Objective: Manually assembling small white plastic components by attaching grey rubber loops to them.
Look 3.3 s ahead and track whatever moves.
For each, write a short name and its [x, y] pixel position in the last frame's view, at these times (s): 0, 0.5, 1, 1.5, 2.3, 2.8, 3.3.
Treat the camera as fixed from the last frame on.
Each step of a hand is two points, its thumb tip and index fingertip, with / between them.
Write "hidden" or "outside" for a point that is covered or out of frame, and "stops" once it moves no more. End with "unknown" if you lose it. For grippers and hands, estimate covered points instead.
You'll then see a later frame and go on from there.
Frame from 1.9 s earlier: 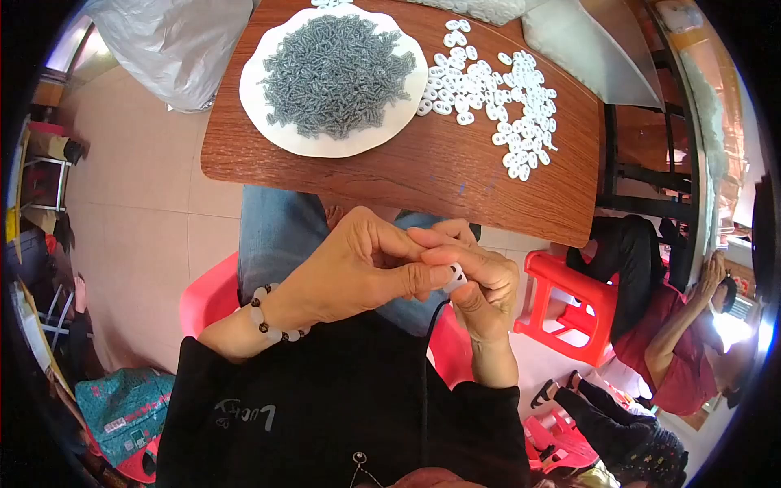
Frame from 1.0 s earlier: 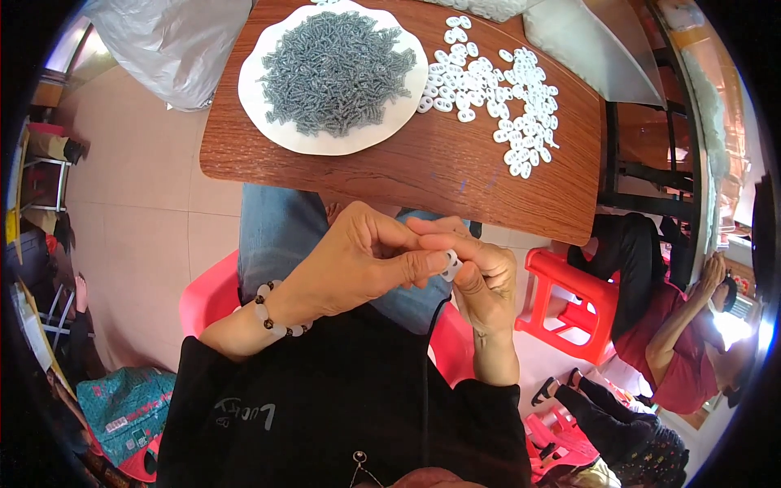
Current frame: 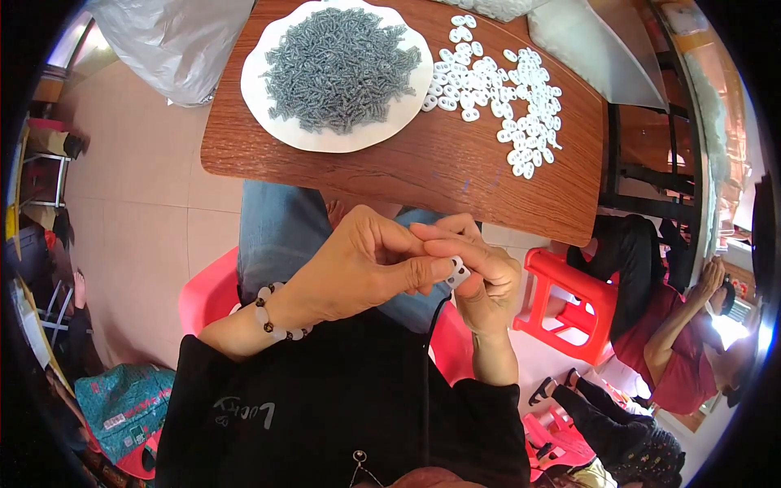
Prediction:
white two-hole cord lock: [456, 272] [456, 276] [467, 259] [472, 230] [471, 231] [472, 222] [494, 227]
left hand: [447, 266]/[447, 273] [451, 277]/[456, 275] [461, 265]/[460, 268] [464, 227]/[470, 235] [464, 229]/[462, 245] [457, 213]/[464, 227] [486, 217]/[479, 234]
right hand: [472, 296]/[426, 244] [465, 303]/[428, 252] [466, 286]/[434, 241] [506, 239]/[452, 197] [476, 246]/[452, 214] [484, 246]/[473, 188] [489, 246]/[485, 197]

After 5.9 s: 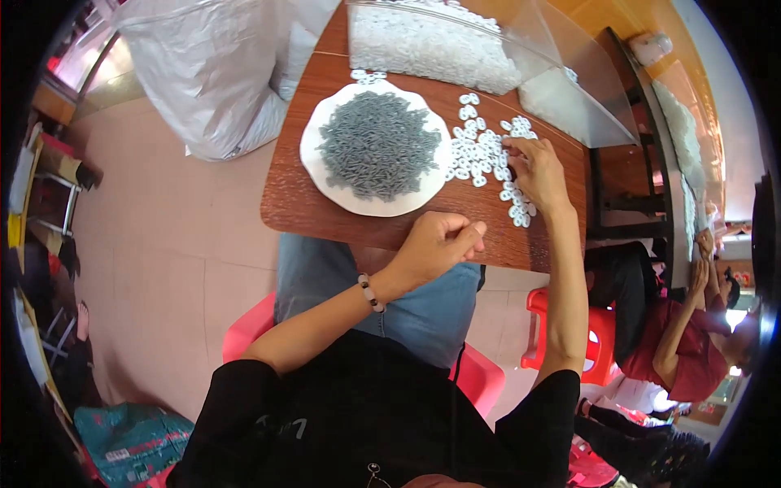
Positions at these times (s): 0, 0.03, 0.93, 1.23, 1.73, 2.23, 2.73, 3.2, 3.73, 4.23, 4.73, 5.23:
white plastic cord lock insert: hidden hidden [509, 156] [512, 158] [509, 220] hidden hidden hidden hidden hidden [498, 255] [492, 256]
small grey spring: hidden hidden hidden hidden hidden hidden hidden [414, 143] [437, 177] [457, 209] [468, 253] [463, 265]
left hand: [484, 228]/[477, 250] [485, 228]/[478, 250] [484, 240]/[480, 250] [487, 237]/[487, 248] [398, 159]/[398, 147] [377, 157]/[374, 152] [395, 127]/[389, 136] [410, 140]/[408, 145] [418, 162]/[416, 161] [453, 209]/[448, 209] [465, 249]/[461, 249] [460, 263]/[455, 267]
right hand: [517, 161]/[510, 145] [518, 161]/[511, 146] [514, 158]/[515, 154] [514, 165]/[513, 161] [507, 225]/[504, 214] [502, 226]/[496, 225] [480, 201]/[470, 198] [421, 155]/[415, 156] [435, 170]/[430, 172] [476, 220]/[470, 214] [495, 257]/[491, 248] [486, 264]/[479, 254]

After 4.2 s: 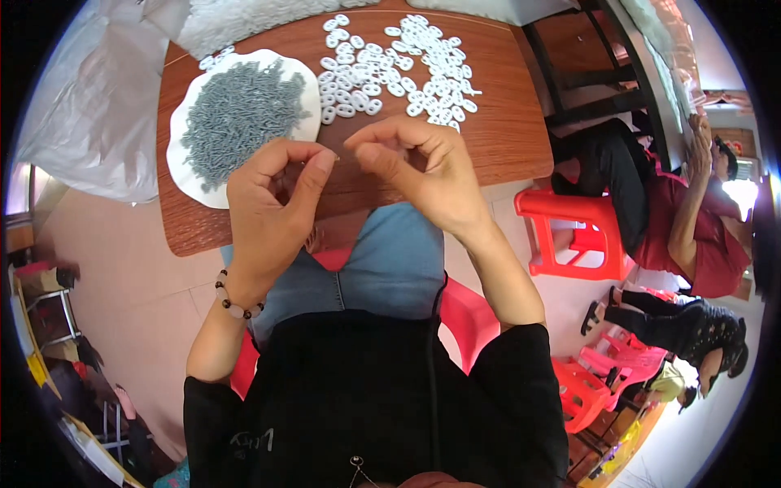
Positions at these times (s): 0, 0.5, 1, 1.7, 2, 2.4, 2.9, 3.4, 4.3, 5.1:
white plastic cord lock insert: hidden [422, 188] [414, 192] [403, 199] [395, 205] [393, 212] [391, 213] [388, 214] [384, 212] [400, 209]
small grey spring: [337, 157] [375, 202] [378, 216] [378, 209] [377, 208] [381, 209] [381, 211] [382, 214] [379, 214] [388, 206]
left hand: [329, 161]/[327, 162] [367, 199]/[365, 199] [371, 216]/[372, 221] [367, 206]/[369, 211] stops
right hand: [366, 159]/[360, 154] [417, 192]/[412, 182] [408, 205]/[396, 195] [404, 202]/[396, 201] [400, 208]/[391, 198] [400, 216]/[396, 202] [397, 217]/[396, 206] [395, 219]/[395, 207] [389, 221]/[390, 210] [408, 213]/[405, 204]

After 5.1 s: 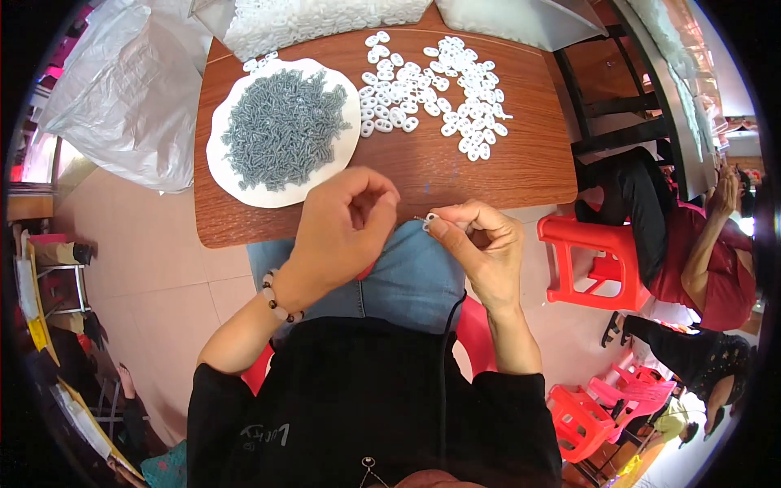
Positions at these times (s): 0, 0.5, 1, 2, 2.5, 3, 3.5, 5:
white plastic cord lock insert: [430, 222] [464, 223] [463, 221] [443, 229] [445, 219] [441, 239] [442, 231] [442, 227]
small grey spring: [419, 218] [453, 218] [453, 215] [432, 226] [435, 212] [430, 235] [433, 228] [435, 223]
white oval two-hole shell: hidden hidden [426, 124] hidden hidden hidden [430, 219] [426, 217]
left hand: [395, 198]/[395, 197] [413, 133]/[410, 112] [425, 126]/[421, 128] [436, 238]/[436, 237] [418, 225]/[430, 218] [414, 220]/[425, 218] [419, 221]/[431, 218] [414, 213]/[423, 218]
right hand: [437, 227]/[436, 218] [468, 229]/[470, 220] [468, 226]/[468, 217] [456, 232]/[450, 226] [454, 227]/[447, 218] [449, 244]/[449, 233] [449, 235]/[447, 226] [446, 228]/[452, 236]

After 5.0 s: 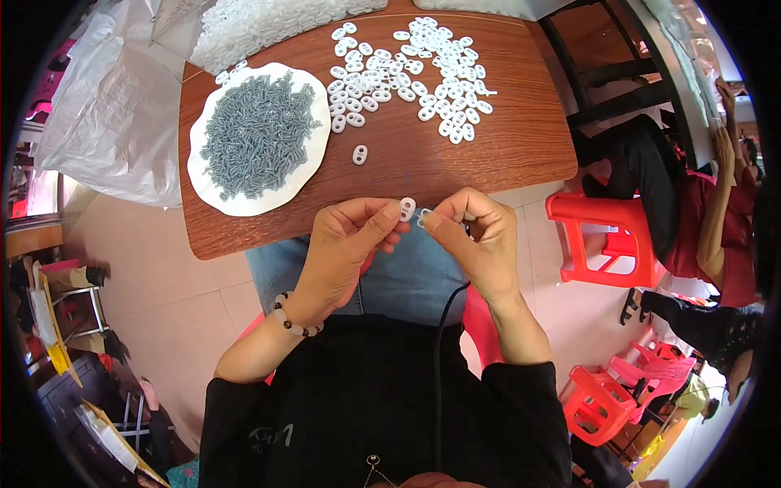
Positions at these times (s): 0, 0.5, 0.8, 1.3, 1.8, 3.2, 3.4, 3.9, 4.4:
white plastic cord lock insert: [423, 218] [423, 224] [431, 236] [432, 230] [436, 244] [438, 253] [436, 244] [437, 232] [438, 227]
white oval two-hole shell: [406, 210] [412, 223] [420, 232] [424, 228] [428, 240] [436, 252] [434, 245] [433, 231] [433, 226]
left hand: [392, 207]/[405, 211] [405, 223]/[413, 221] [411, 231]/[418, 234] [415, 227]/[426, 233] [421, 236]/[430, 249] [426, 257]/[430, 268] [425, 249]/[433, 261] [419, 227]/[434, 239] [420, 223]/[433, 229]
right hand: [429, 220]/[435, 227] [425, 232]/[424, 210] [430, 245]/[408, 201] [434, 233]/[405, 213] [443, 256]/[405, 218] [438, 273]/[410, 246] [437, 259]/[409, 236] [457, 240]/[411, 202] [474, 225]/[411, 198]

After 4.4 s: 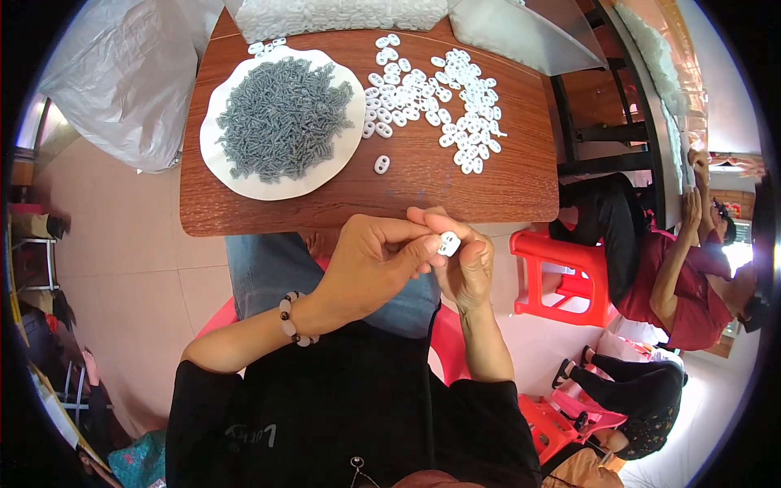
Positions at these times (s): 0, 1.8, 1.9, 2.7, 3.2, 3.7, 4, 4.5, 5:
white oval two-hole shell: [382, 165] [382, 165] [382, 165] [382, 165] [387, 168] [427, 197] [426, 212] [415, 202] [414, 203]
left hand: [437, 240]/[443, 247] [414, 203]/[415, 226] [414, 203]/[414, 226] [417, 206]/[416, 227] [415, 209]/[416, 230] [422, 200]/[430, 223] [420, 201]/[432, 222] [420, 210]/[425, 207] [419, 204]/[423, 203]
right hand: [485, 249]/[428, 216] [516, 133]/[517, 128] [515, 135]/[515, 129] [493, 132]/[492, 126] [404, 174]/[392, 159] [438, 206]/[434, 189] [441, 219]/[432, 202] [448, 108]/[456, 106] [436, 109]/[441, 100]

